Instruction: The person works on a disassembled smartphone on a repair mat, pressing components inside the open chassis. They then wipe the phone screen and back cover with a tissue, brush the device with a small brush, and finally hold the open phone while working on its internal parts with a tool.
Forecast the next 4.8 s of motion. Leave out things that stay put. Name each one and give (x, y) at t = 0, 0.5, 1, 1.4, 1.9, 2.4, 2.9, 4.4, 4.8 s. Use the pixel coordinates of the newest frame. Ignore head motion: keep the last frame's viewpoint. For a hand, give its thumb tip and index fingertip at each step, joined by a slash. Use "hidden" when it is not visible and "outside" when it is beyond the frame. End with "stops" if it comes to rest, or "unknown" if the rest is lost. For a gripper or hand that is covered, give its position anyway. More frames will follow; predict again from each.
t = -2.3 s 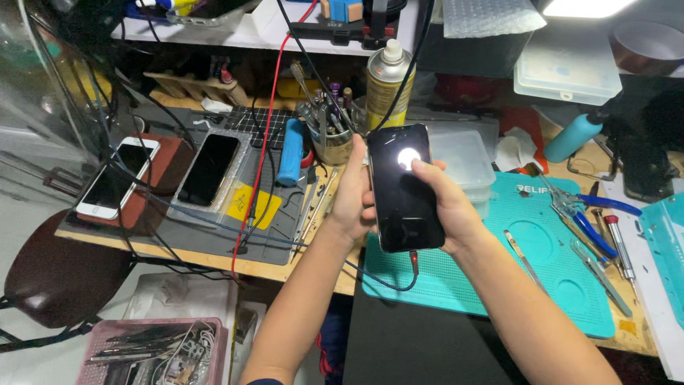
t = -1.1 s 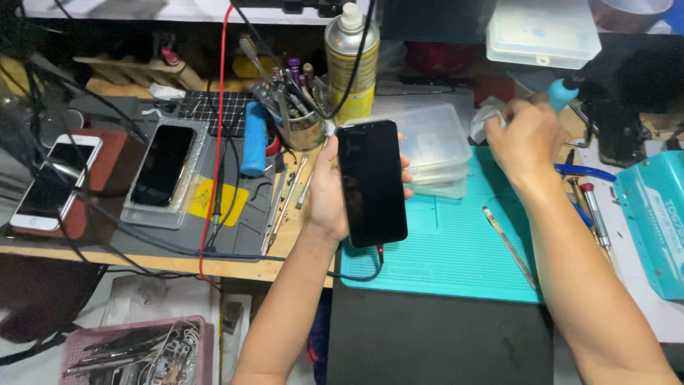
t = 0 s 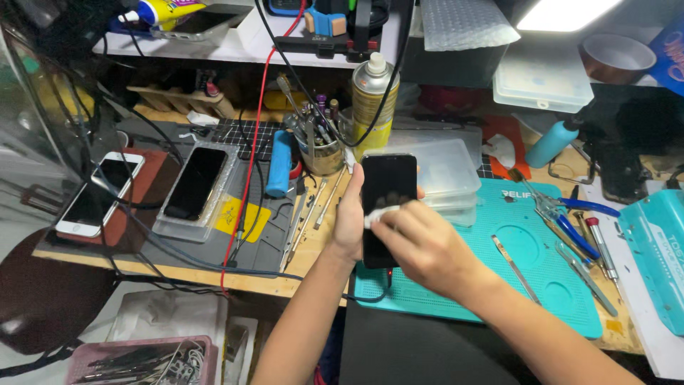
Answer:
black smartphone: (388, 203) (391, 204) (394, 213) (397, 224) (389, 217) (405, 199) (419, 204) (468, 271) (449, 270)
white tissue: (377, 216) (376, 218) (391, 217) (404, 170) (398, 162) (433, 216) (442, 147) (530, 269) (488, 254)
left hand: (356, 164)/(405, 170) (359, 164)/(410, 172) (369, 168)/(420, 179) (372, 173)/(418, 186) (361, 166)/(408, 172) (370, 147)/(434, 163) (398, 148)/(444, 168) (441, 300)/(460, 237) (421, 298)/(428, 232)
right hand: (389, 236)/(375, 219) (392, 238)/(375, 220) (400, 238)/(387, 222) (415, 195)/(400, 177) (408, 191)/(398, 176) (436, 244)/(432, 231) (438, 176)/(433, 160) (505, 276)/(503, 262) (483, 278)/(474, 262)

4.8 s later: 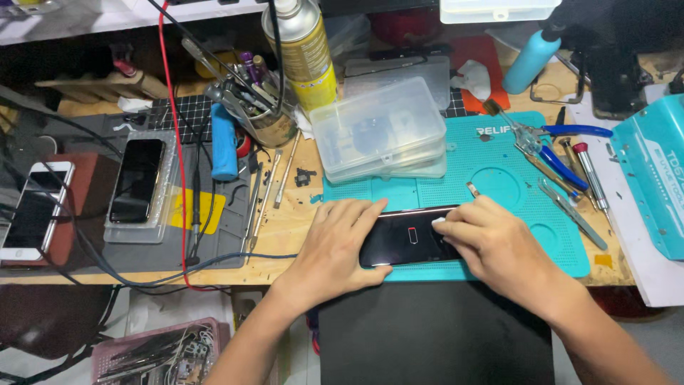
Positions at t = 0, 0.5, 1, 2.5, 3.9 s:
black smartphone: (411, 237) (404, 237) (407, 233) (390, 220) (397, 239)
white tissue: (439, 224) (352, 219) (349, 260) (395, 217) (419, 240)
left hand: (386, 272)/(383, 200) (364, 272)/(346, 196) (359, 272)/(344, 199) (360, 230)/(357, 189) (373, 266)/(359, 211)
right hand: (452, 238)/(440, 223) (371, 237)/(352, 228) (369, 266)/(349, 254) (410, 236)/(402, 225) (430, 261)/(421, 249)

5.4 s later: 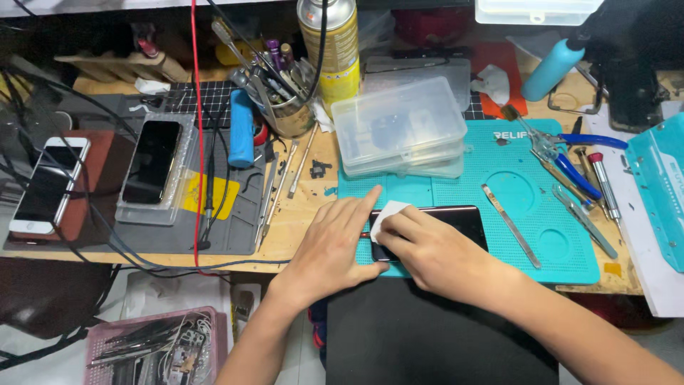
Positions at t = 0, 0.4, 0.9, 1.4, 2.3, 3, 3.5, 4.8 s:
black smartphone: (438, 225) (437, 224) (431, 232) (445, 231) (432, 235) (439, 232) (436, 217) (405, 182)
white tissue: (387, 218) (376, 222) (389, 208) (475, 225) hidden (449, 213) (485, 190) (468, 154)
left hand: (382, 267)/(375, 184) (378, 267)/(364, 184) (396, 266)/(389, 182) (434, 264)/(447, 192) (406, 258)/(429, 190) (401, 248)/(435, 206) (402, 240)/(414, 194) (405, 232)/(355, 163)
right hand: (402, 258)/(381, 236) (390, 256)/(371, 240) (403, 232)/(396, 222) (475, 255)/(472, 242) (424, 212)/(431, 202) (453, 218)/(456, 208) (498, 199)/(498, 185) (468, 167)/(478, 164)

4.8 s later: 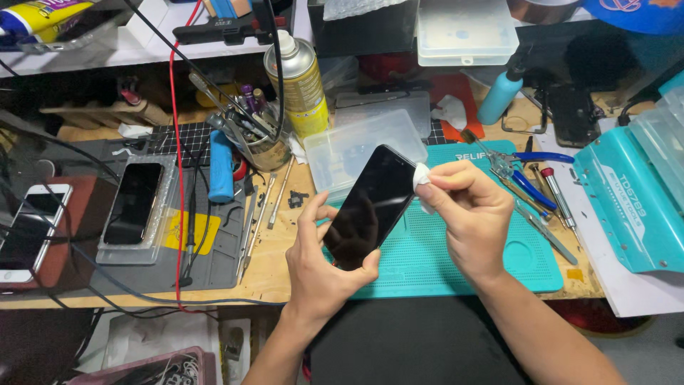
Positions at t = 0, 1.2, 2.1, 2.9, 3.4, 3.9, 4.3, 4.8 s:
black smartphone: (370, 207) (357, 203) (286, 218) (308, 226) (363, 254) (394, 256) (396, 249) (405, 242)
white tissue: (421, 179) (386, 221) (320, 196) (300, 210) (435, 174) (424, 235) (420, 240) (412, 235)
left hand: (374, 254)/(322, 193) (374, 244)/(314, 196) (256, 204)/(323, 191) (287, 214)/(326, 200) (369, 249)/(392, 235) (398, 246)/(410, 234) (403, 279)/(405, 207) (359, 244)/(349, 223)
right hand: (422, 190)/(430, 187) (392, 214)/(393, 205) (317, 190)/(325, 180) (317, 236)/(296, 222) (447, 167)/(447, 162) (429, 229)/(427, 221) (425, 237)/(429, 228) (410, 251)/(413, 234)

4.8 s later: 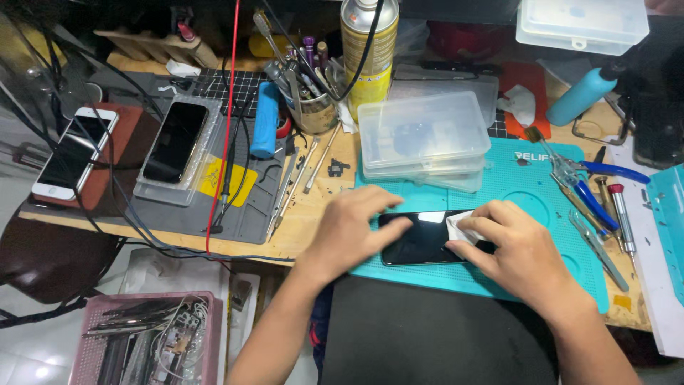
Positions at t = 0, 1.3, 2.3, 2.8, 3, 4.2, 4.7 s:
small black phone component: (338, 168) (442, 231) (433, 228) (532, 226) (516, 220) (332, 212) (335, 213)
small metal-handled brush: (546, 148) (546, 148) (546, 148) (546, 148) (559, 152) (349, 216) (361, 213)
left hand: (403, 226)/(395, 203) (422, 235)/(440, 211) (445, 234)/(444, 224) (565, 233)/(559, 225) (547, 228)/(545, 218) (322, 220)/(320, 209) (331, 218)/(324, 212)
right hand: (456, 244)/(462, 227) (448, 254)/(462, 209) (559, 221)/(561, 212) (562, 184)/(580, 167) (563, 170)/(574, 163) (354, 214)/(361, 199) (361, 207)/(368, 194)

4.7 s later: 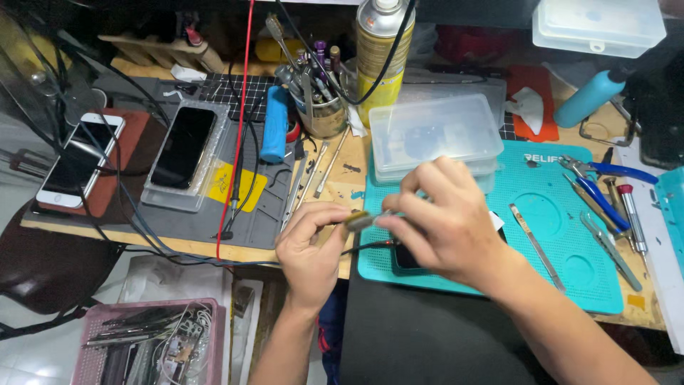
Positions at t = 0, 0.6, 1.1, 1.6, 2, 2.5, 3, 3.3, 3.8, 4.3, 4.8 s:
small black phone component: (348, 217) (340, 228) (357, 226) (363, 226) (370, 225) (366, 227) (360, 224) (357, 229) (366, 242) (372, 241) (370, 229)
small metal-handled brush: (383, 217) (420, 185) (397, 232) (419, 205) (402, 232) (421, 212) (422, 191) (441, 205) (433, 218) (424, 207) (427, 216)
left hand: (350, 222)/(343, 216) (345, 230)/(337, 223) (356, 233)/(356, 222) (367, 231)/(360, 223) (372, 233)/(368, 224) (373, 230)/(365, 224) (369, 226)/(362, 219) (368, 230)/(361, 218) (380, 239)/(379, 228) (385, 243)/(383, 230) (377, 232)/(375, 219)
right hand: (384, 211)/(391, 198) (415, 191)/(423, 182) (401, 232)/(402, 217) (412, 210)/(418, 199) (407, 230)/(413, 216) (411, 217)/(420, 206) (415, 209)/(420, 199) (442, 214)/(447, 202) (430, 222)/(435, 210) (420, 216)/(425, 205) (425, 223)/(428, 210)

